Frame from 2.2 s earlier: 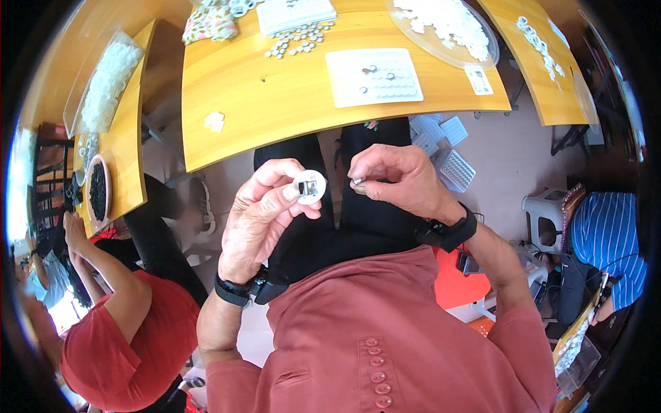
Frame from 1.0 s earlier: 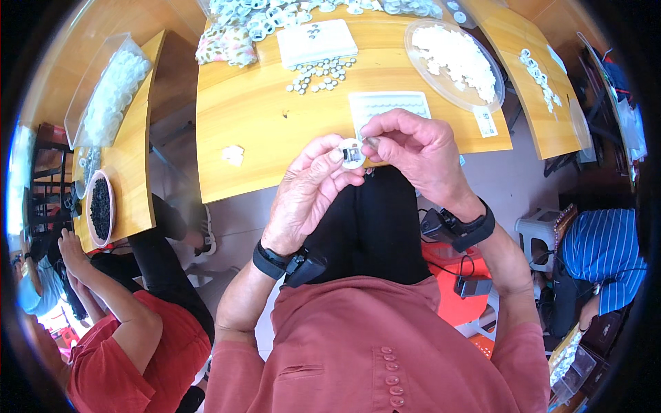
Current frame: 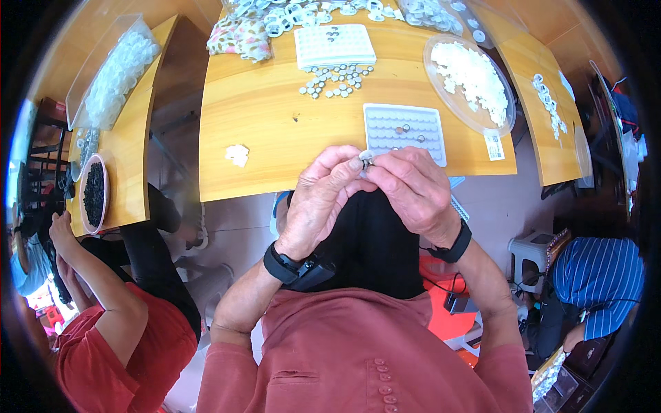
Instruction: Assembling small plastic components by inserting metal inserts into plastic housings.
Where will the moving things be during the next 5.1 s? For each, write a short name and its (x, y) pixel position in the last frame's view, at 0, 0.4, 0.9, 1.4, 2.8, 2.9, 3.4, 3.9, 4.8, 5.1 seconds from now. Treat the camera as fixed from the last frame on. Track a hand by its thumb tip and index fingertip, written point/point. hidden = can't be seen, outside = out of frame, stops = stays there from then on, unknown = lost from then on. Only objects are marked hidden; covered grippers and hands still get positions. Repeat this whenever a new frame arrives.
small white plastic cover: hidden hidden hidden hidden hidden hidden hidden hidden (450, 80) (395, 138)
right hand: (379, 186)/(379, 171) (376, 182)/(377, 167) (374, 150)/(372, 144) (376, 146)/(376, 143) (367, 167)/(370, 149) (366, 166)/(371, 149) (368, 166)/(374, 150) (421, 129)/(422, 123) (457, 82)/(453, 80) (404, 141)/(394, 128)

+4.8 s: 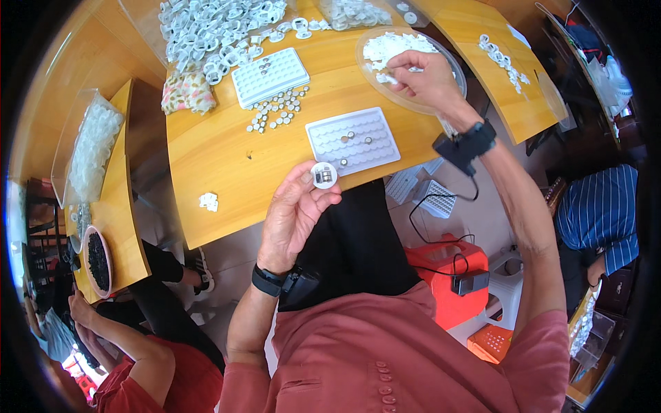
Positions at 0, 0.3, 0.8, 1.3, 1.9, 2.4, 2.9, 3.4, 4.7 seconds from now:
small white plastic cover: (388, 72) (342, 149) (326, 162) (320, 164) (318, 171) (319, 175) (319, 178) hidden (325, 181)
left hand: (306, 174)/(321, 164) (309, 175)/(325, 166) (302, 176)/(317, 167) (298, 174)/(316, 162) (297, 173)/(315, 161) (297, 172)/(314, 163) (299, 176)/(315, 165) (302, 176)/(318, 165) (322, 185)/(314, 159)
right hand: (395, 72)/(391, 72) (350, 149)/(339, 139) (337, 164)/(325, 153) (333, 159)/(324, 153) (333, 165)/(324, 161) (331, 169)/(323, 167) (329, 178)/(324, 174) stops

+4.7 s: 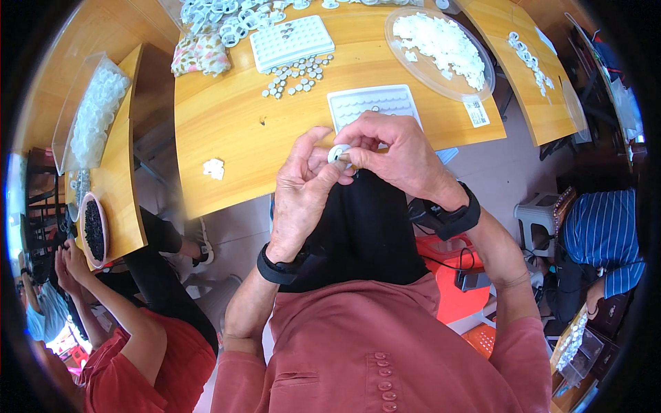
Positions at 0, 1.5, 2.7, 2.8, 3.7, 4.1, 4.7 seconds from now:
round white plastic housing: hidden hidden hidden hidden (346, 129) (347, 140) (349, 157)
left hand: (339, 160)/(333, 131) (344, 165)/(341, 132) (316, 161)/(329, 151) (313, 160)/(326, 150) (331, 133)/(337, 117) (334, 136)/(339, 136) (334, 151)/(340, 140)
right hand: (349, 154)/(345, 146) (346, 151)/(340, 149) (352, 8)/(347, 7) (350, 2)/(346, 0) (358, 112)/(344, 112) (359, 126)/(350, 123) (360, 150)/(357, 147)

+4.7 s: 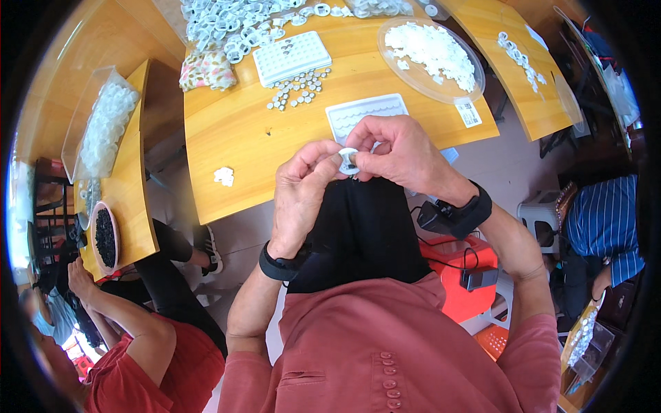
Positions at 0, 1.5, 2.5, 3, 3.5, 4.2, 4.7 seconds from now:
round white plastic housing: (349, 161) (348, 176) (342, 166) stops
silver button cell: hidden hidden (363, 138) (355, 144) (352, 153) hidden hidden
left hand: (335, 156)/(340, 146) (329, 173)/(342, 164) (324, 164)/(338, 154) stops
right hand: (359, 154)/(356, 152) (393, 129)/(389, 123) (372, 131)/(358, 132) (360, 145)/(353, 139) (360, 151)/(352, 145) (357, 176)/(353, 164) (352, 156)/(353, 153)

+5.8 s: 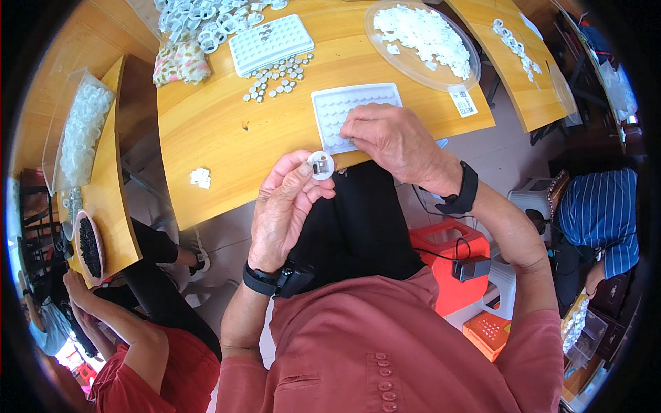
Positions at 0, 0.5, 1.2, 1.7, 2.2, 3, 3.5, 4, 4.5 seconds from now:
round white plastic housing: (320, 165) (325, 162) (331, 158) (324, 153) (327, 158) (330, 157) (332, 153) stops
silver button cell: (343, 140) (337, 147) hidden hidden hidden hidden (343, 139) (331, 152) (333, 156)
left hand: (302, 166)/(314, 153) (303, 161)/(318, 151) (311, 157)/(326, 147) (306, 153)/(319, 141) (316, 158)/(325, 147) (313, 157)/(325, 147) (312, 152)/(325, 143) stops
right hand: (359, 140)/(352, 131) (346, 148)/(334, 142) (347, 151)/(339, 147) (346, 158)/(336, 149) (344, 165)/(339, 155) (346, 152)/(338, 146) (347, 136)/(336, 139) (339, 153)/(334, 145) (342, 156)/(346, 152)

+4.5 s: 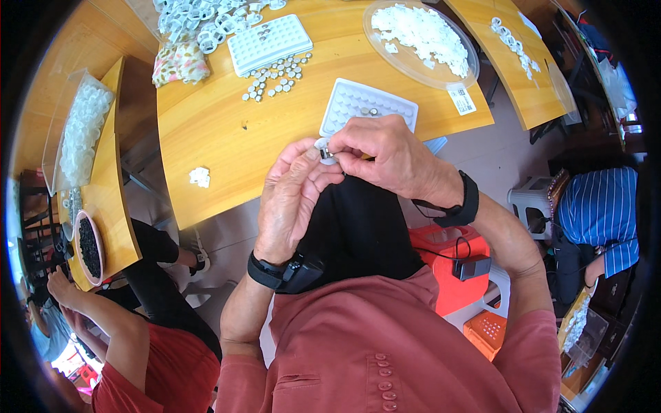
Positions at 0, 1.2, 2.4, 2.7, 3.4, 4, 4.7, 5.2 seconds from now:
round white plastic housing: (326, 151) (331, 149) (335, 144) (336, 143) (325, 143) (317, 139) (327, 138) (337, 138)
left hand: (308, 152)/(320, 141) (316, 150)/(326, 141) (317, 145)/(329, 135) (316, 142)/(331, 133) (305, 141)/(320, 122) (304, 139)/(315, 118) (315, 140)/(321, 115) (314, 134)/(330, 116)
right hand: (342, 154)/(345, 150) (347, 155)/(351, 150) (343, 135)/(346, 134) (338, 138)/(340, 134) (338, 142)/(323, 124) (330, 145)/(307, 131) (338, 145)/(325, 134) (337, 149)/(334, 131)

